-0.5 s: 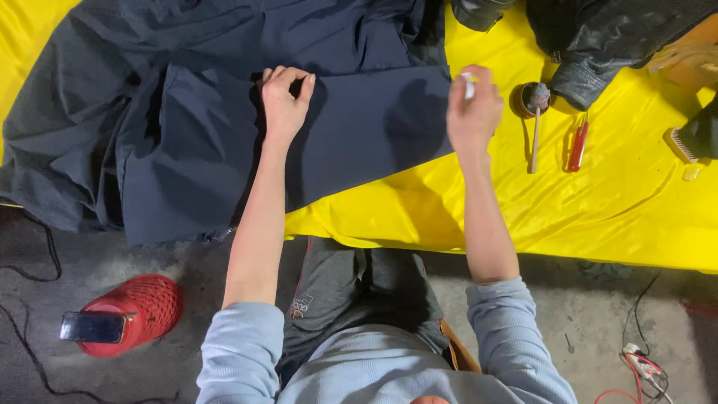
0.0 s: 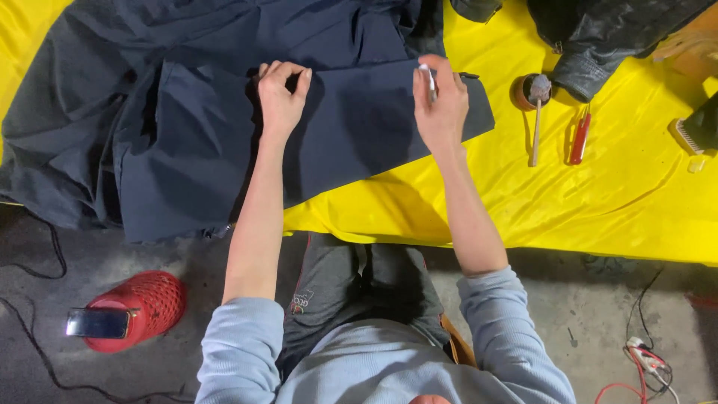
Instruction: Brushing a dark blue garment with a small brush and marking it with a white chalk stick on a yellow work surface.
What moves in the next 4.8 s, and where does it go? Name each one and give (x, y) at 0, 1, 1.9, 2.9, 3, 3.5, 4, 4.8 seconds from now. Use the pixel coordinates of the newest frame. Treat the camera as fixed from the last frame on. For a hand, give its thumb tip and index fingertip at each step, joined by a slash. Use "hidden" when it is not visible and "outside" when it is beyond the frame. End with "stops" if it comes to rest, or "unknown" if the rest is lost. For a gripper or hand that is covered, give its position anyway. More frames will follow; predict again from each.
small white stick-shaped spray bottle: (430, 82) (435, 92) (382, 131) (361, 167) (359, 154) (347, 89) (465, 78) (484, 112)
right hand: (417, 72)/(420, 63) (425, 87)/(427, 79) (370, 133)/(374, 124) (351, 168)/(354, 162) (347, 158)/(349, 147) (336, 90)/(338, 79) (455, 69)/(458, 66) (476, 104)/(479, 96)

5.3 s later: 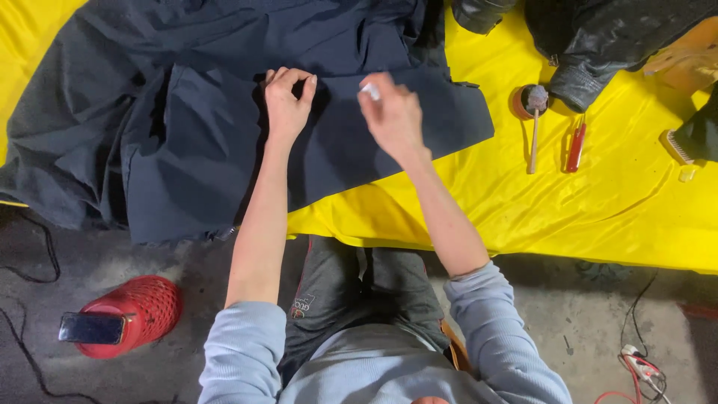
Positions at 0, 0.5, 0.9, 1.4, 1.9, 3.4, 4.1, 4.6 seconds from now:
small white stick-shaped spray bottle: (371, 92) (356, 97) (393, 128) (497, 134) (465, 84) (366, 191) (672, 144) (659, 172)
right hand: (363, 95)/(366, 86) (344, 98)/(345, 88) (382, 125)/(383, 116) (488, 124)/(492, 118) (457, 76)/(459, 68) (356, 193)/(353, 178) (676, 128)/(682, 131) (656, 151)/(661, 164)

